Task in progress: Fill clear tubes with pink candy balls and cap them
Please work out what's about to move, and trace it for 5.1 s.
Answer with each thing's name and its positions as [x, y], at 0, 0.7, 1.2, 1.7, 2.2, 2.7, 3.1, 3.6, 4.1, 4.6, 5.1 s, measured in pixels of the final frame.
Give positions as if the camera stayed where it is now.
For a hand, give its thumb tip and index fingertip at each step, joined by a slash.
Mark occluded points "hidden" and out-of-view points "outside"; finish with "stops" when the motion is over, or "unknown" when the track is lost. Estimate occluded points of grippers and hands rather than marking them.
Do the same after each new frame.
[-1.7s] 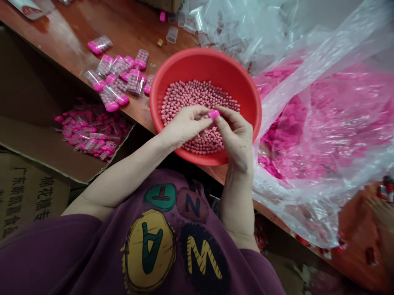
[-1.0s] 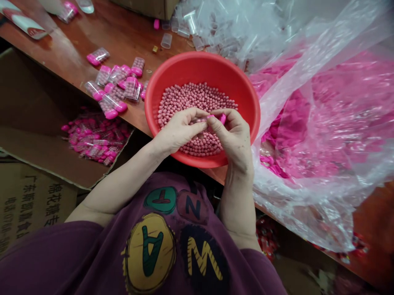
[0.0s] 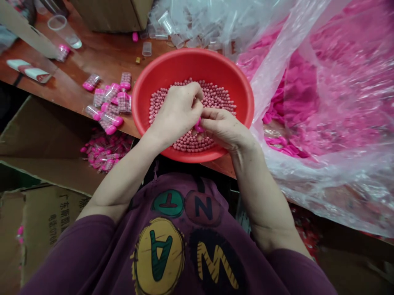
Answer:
clear tube of pink candy: [195, 125] [189, 113] [187, 118] [191, 122] [190, 123] [194, 125] [195, 131] [183, 125] [188, 113] [188, 112] [192, 115]
pink flip cap: [199, 125] [197, 114] [200, 110] [203, 112] [200, 116] [203, 112] [203, 116] [216, 113] [209, 103] [206, 106] [204, 104]
left hand: [203, 106]/[205, 105] [196, 108]/[198, 106] [198, 112]/[196, 112] [200, 122]/[201, 123] [198, 121]/[197, 129] [197, 129]/[200, 124] [199, 137]/[199, 135] [194, 133]/[193, 119] [185, 125]/[196, 106] [192, 123]/[195, 105] [193, 116]/[199, 112]
right hand: [190, 126]/[193, 123] [194, 114]/[190, 108] [192, 113]/[196, 105] [191, 114]/[193, 115] [189, 115]/[194, 121] [192, 108]/[197, 122] [193, 105]/[201, 124] [207, 99]/[209, 106] [204, 99]/[207, 97] [200, 104]/[203, 101] [198, 105]/[201, 99]

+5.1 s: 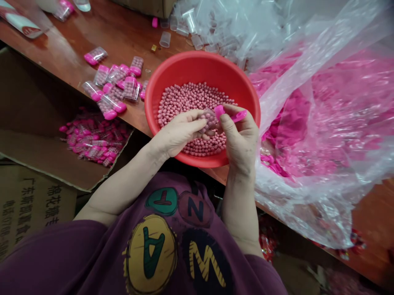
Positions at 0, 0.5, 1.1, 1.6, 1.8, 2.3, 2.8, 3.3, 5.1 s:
clear tube of pink candy: [209, 120] [209, 126] [210, 125] [210, 125] [209, 126] [208, 126] [205, 123] [200, 123] hidden
pink flip cap: [225, 112] [222, 116] [223, 117] [223, 117] [222, 116] [219, 118] [216, 115] [209, 120] hidden
left hand: [209, 121]/[217, 118] [210, 124]/[217, 123] [216, 121]/[218, 121] [213, 121]/[218, 123] [212, 122]/[217, 122] [212, 121]/[216, 122] [212, 117]/[213, 120] [209, 124]/[212, 124] [112, 67]/[102, 48]
right hand: [221, 112]/[222, 106] [220, 114]/[217, 111] [221, 115]/[220, 111] [221, 115]/[217, 111] [221, 114]/[217, 111] [217, 115]/[214, 112] [219, 113]/[205, 110] [217, 109]/[199, 108] [212, 114]/[212, 101]

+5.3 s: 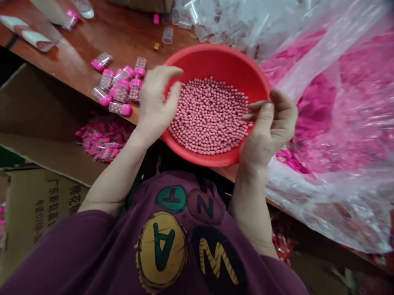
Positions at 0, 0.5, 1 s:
left hand: [174, 87]/[178, 77] [214, 119]/[212, 117] [222, 103]/[220, 107]
right hand: [266, 102]/[269, 92] [266, 102]/[267, 100] [259, 102]/[258, 101]

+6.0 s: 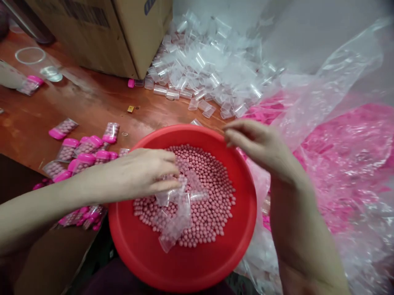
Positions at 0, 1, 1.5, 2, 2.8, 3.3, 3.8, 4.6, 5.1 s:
handful of empty clear tubes: [179, 205] [161, 192] [136, 233] stops
clear tube of pink candy: hidden hidden hidden hidden [191, 206] hidden hidden [190, 230] [181, 222]
pink flip cap: hidden hidden hidden hidden hidden hidden [259, 190] [212, 201] [182, 223]
left hand: [177, 181]/[174, 181] [182, 226]/[189, 204] [172, 176]/[173, 176] [172, 174]/[178, 167] [189, 213]/[194, 199] [202, 184]/[195, 170] [219, 207]/[218, 204] [188, 220]/[196, 225] [183, 214]/[187, 219]

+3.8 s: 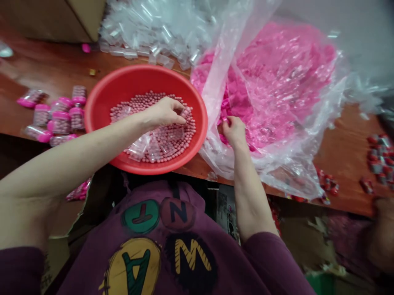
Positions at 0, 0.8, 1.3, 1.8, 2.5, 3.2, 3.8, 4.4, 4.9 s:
clear tube of pink candy: hidden [145, 130] [139, 130] [138, 131] [136, 129] [135, 132] [137, 138] [146, 132] [149, 136]
pink flip cap: [225, 121] [151, 99] [129, 119] [142, 110] [132, 117] [130, 123] [144, 126] [147, 123] [146, 123]
left hand: [183, 122]/[183, 120] [154, 120]/[160, 121] [152, 121]/[154, 123] [151, 120]/[156, 118] [156, 125]/[157, 125] [156, 129]/[160, 129] [161, 126]/[160, 130] [166, 134]/[158, 121] [161, 128]/[163, 131]
right hand: [225, 120]/[221, 118] [167, 106]/[167, 97] [160, 124]/[148, 115] [174, 115]/[163, 107] [156, 125]/[151, 121] [155, 133]/[142, 120] [167, 110]/[159, 102] [160, 144]/[159, 115] [157, 143]/[160, 114]

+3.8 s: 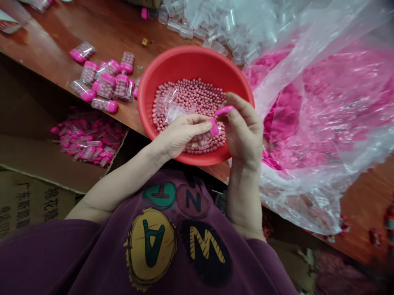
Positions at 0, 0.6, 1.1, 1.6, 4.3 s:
clear tube of pink candy: [206, 130] [209, 125] [211, 130] [208, 130] [109, 94]
pink flip cap: [218, 120] [215, 117] [215, 117] [214, 122] [111, 81]
left hand: [217, 122]/[213, 125] [217, 131]/[211, 115] [213, 124]/[216, 127] [207, 128]/[215, 132] [231, 122]/[235, 118]
right hand: [231, 107]/[221, 95] [202, 138]/[215, 110] [198, 136]/[217, 109] [203, 135]/[213, 110] unknown

